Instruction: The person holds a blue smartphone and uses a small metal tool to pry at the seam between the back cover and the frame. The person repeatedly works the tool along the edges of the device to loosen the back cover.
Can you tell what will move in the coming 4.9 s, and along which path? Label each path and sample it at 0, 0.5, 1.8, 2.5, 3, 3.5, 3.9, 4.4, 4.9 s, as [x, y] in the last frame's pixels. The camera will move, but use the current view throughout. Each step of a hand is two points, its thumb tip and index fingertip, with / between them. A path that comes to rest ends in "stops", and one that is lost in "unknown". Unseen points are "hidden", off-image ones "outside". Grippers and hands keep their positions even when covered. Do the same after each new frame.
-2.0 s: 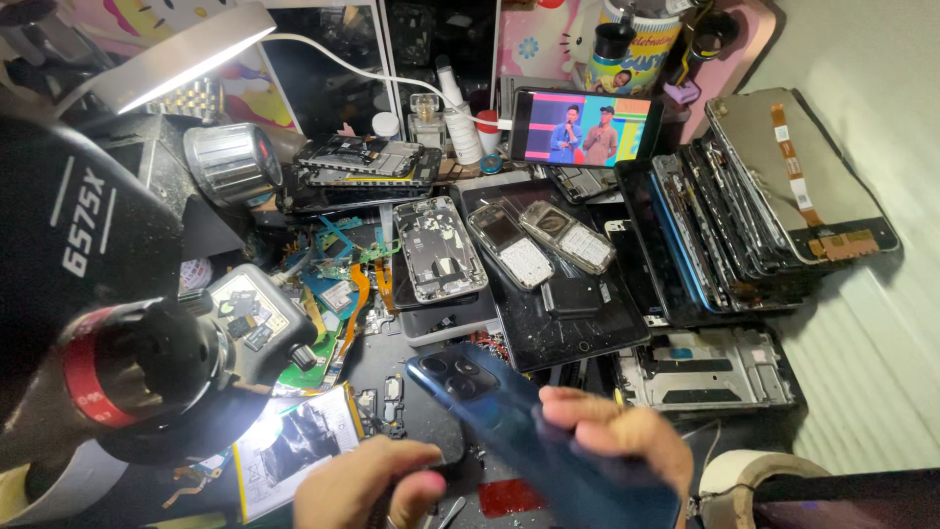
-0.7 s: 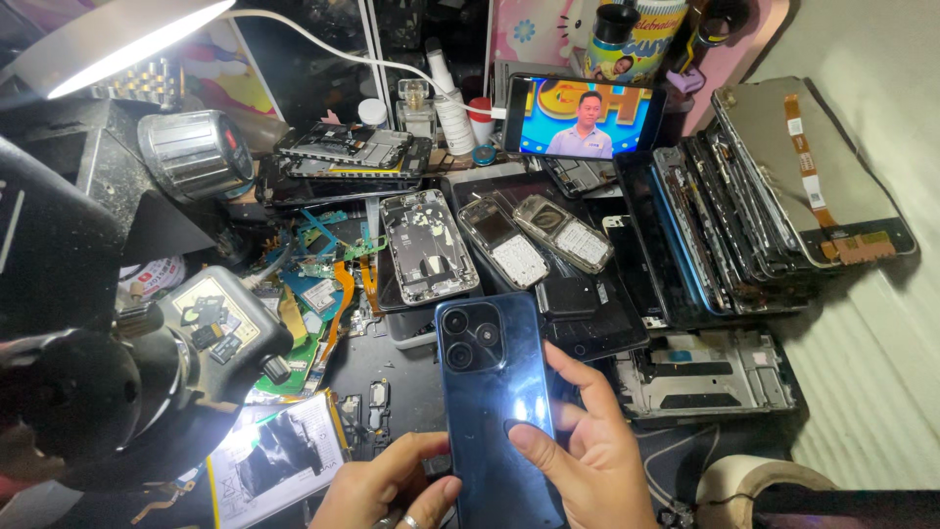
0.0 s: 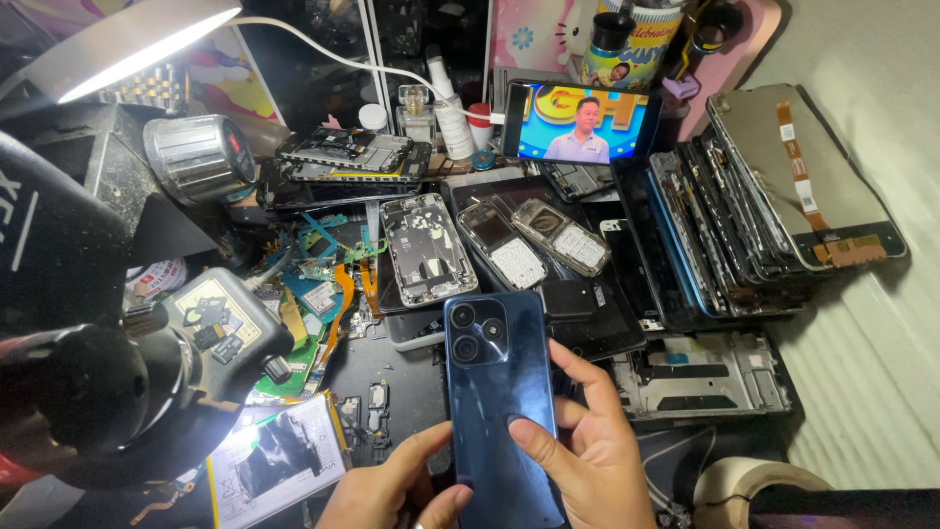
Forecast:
blue smartphone: [504, 411] [509, 409] [505, 393] [532, 431] [605, 439] [527, 476] [496, 472] [506, 442] [498, 451]
left hand: [457, 496]/[447, 420] [459, 508]/[451, 418] [467, 492]/[444, 423] [435, 497]/[474, 438] outside outside outside/[419, 522] outside/[427, 522] outside
right hand: [519, 427]/[549, 345] [535, 410]/[551, 343] [531, 431]/[545, 359] [545, 455]/[605, 336] [622, 458]/[694, 351] [548, 485]/[606, 375] [517, 456]/[575, 354] [551, 413]/[573, 305] [524, 427]/[556, 311]

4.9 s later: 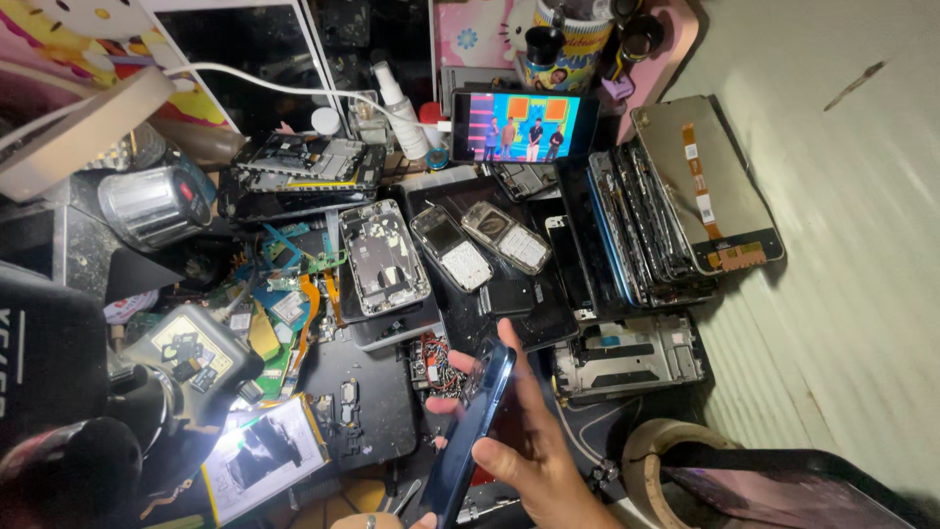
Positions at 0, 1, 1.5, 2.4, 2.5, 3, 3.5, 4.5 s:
blue smartphone: [470, 438] [559, 489] [555, 475] [538, 485] [537, 485] [544, 479] stops
left hand: outside/[416, 519] outside outside/[330, 517] [421, 364]/[422, 356] [420, 356]/[421, 351] [423, 359]/[418, 351] [423, 362]/[426, 347] [420, 386]/[416, 385]
right hand: [477, 439]/[509, 325] [564, 520]/[547, 436] [557, 502]/[544, 426] [538, 513]/[526, 443] [542, 517]/[530, 444] [546, 511]/[536, 445] [547, 511]/[536, 449] [550, 504]/[542, 444]

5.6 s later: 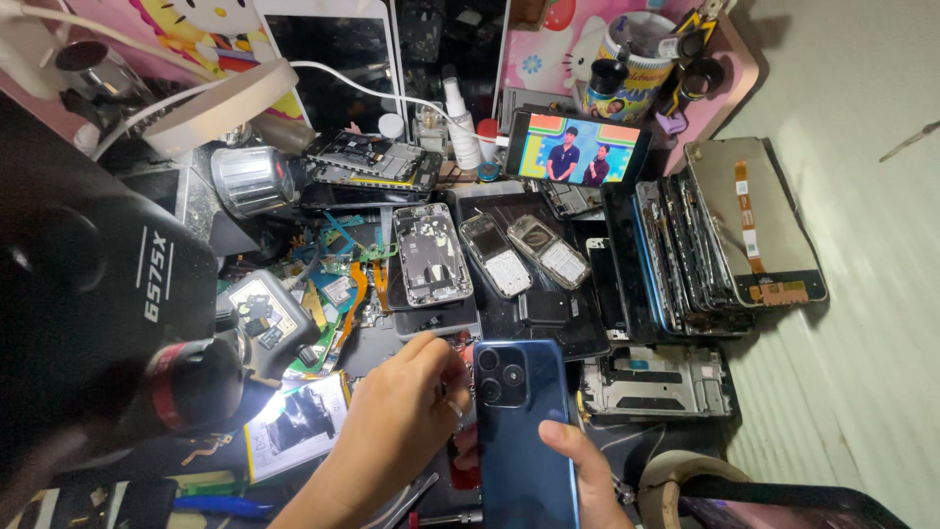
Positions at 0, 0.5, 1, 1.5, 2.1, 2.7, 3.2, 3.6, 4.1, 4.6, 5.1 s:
blue smartphone: [524, 438] [523, 448] [576, 462] [515, 470] [487, 465] [483, 452] [479, 452] [478, 451] [477, 453] [475, 455] [468, 459]
small SIM ejector pin: hidden hidden hidden [454, 394] [415, 395] [452, 429] hidden hidden hidden hidden hidden
left hand: [463, 388]/[450, 378] [464, 387]/[454, 381] [475, 370]/[470, 360] [458, 413]/[448, 392] [410, 412]/[410, 405] [435, 451]/[427, 438] [452, 446]/[442, 436] [448, 460]/[451, 440] [448, 472]/[461, 433] [452, 473]/[455, 437] [428, 480]/[439, 451]
right hand: [549, 419]/[482, 400] [550, 434]/[482, 415] [611, 436]/[533, 407] [545, 450]/[472, 432] [512, 446]/[440, 426] [459, 465]/[449, 392] [458, 464]/[446, 390] [451, 474]/[443, 392] [450, 477]/[443, 392] [444, 483]/[443, 398] [438, 483]/[437, 396]

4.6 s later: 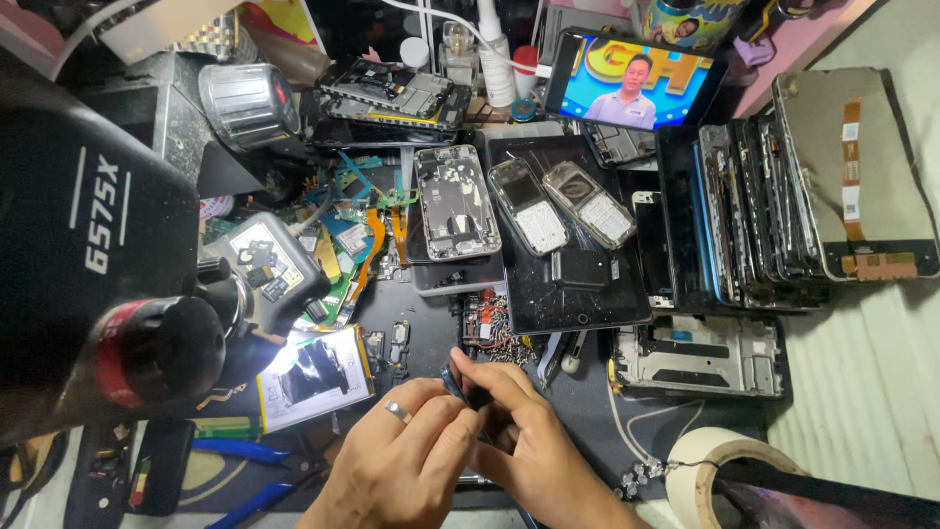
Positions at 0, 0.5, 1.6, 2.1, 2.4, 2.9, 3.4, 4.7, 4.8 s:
blue smartphone: [489, 426] [481, 430] [491, 427] [504, 421] [512, 415] [510, 415] [508, 419] [607, 421] [606, 422]
left hand: [462, 448]/[467, 411] [436, 453]/[448, 425] [450, 456]/[443, 449] [456, 441]/[461, 422] [473, 432]/[468, 412] [466, 431]/[464, 420] [466, 439]/[465, 427] [438, 358]/[442, 338] [438, 356]/[440, 340]
right hand: [454, 453]/[457, 363] [448, 454]/[451, 362] [461, 459]/[491, 350] [470, 443]/[509, 342] [472, 435]/[520, 337] [471, 438]/[513, 338] [471, 442]/[514, 343] [660, 440]/[635, 320] [661, 444]/[636, 319]

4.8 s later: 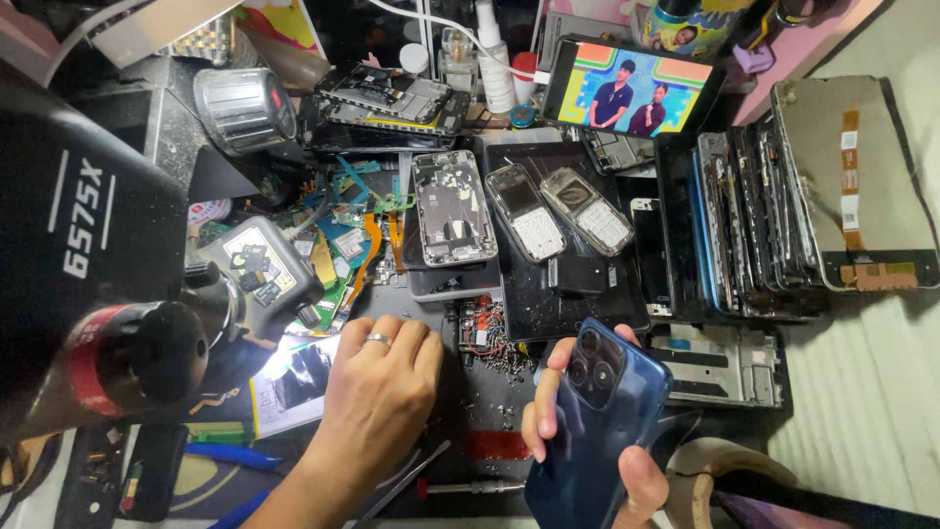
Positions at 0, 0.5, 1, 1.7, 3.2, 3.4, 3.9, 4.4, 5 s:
blue smartphone: [595, 429] [580, 435] [550, 433] [473, 485] [437, 403] [474, 370] [494, 356] [507, 398] [503, 384]
left hand: [428, 362]/[430, 345] [421, 365]/[421, 355] [479, 498]/[468, 430] [471, 499]/[478, 434] [424, 453]/[410, 394] [436, 424]/[420, 338] [427, 455]/[407, 335] [455, 464]/[426, 419] [440, 430]/[463, 400]
right hand: [649, 452]/[626, 325] [636, 436]/[601, 320] [617, 409]/[558, 324] [684, 408]/[590, 340] [483, 417]/[516, 319] [529, 390]/[557, 321] [551, 366]/[572, 311] [489, 442]/[503, 324] [489, 440]/[528, 309]

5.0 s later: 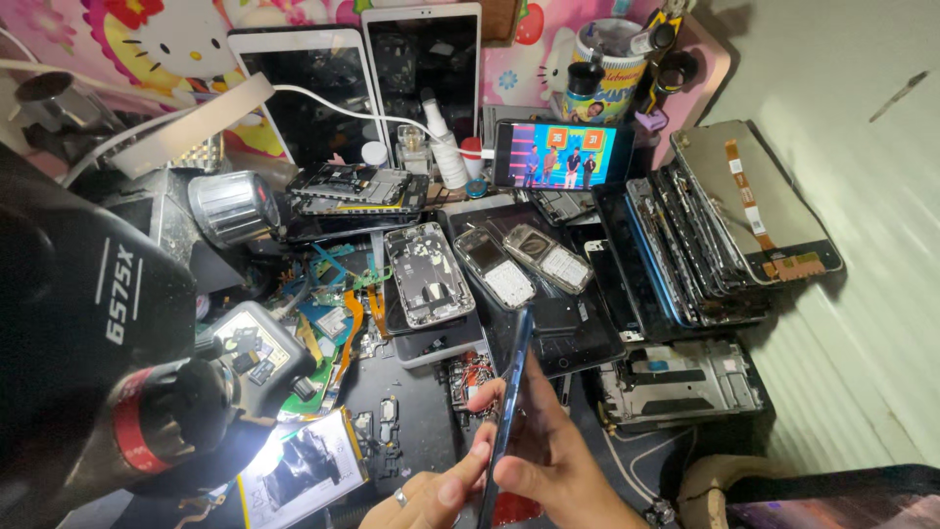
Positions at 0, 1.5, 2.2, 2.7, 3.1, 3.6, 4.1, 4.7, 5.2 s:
blue smartphone: [507, 419] [503, 487] [526, 446] [519, 444] [510, 435] [526, 425] stops
flat metal pry tool: outside outside outside outside outside outside [366, 522] [396, 517] hidden
left hand: [452, 481]/[470, 447] outside outside outside outside [441, 496]/[408, 501] [461, 468]/[426, 464] [468, 469]/[442, 479] [500, 490]/[492, 489]
right hand: [504, 465]/[518, 344] outside/[607, 466] [561, 471]/[607, 431] [540, 452]/[591, 419] [535, 429]/[578, 397] [543, 421]/[582, 389] [538, 414]/[574, 384] [534, 421]/[572, 387] [533, 422]/[576, 389]

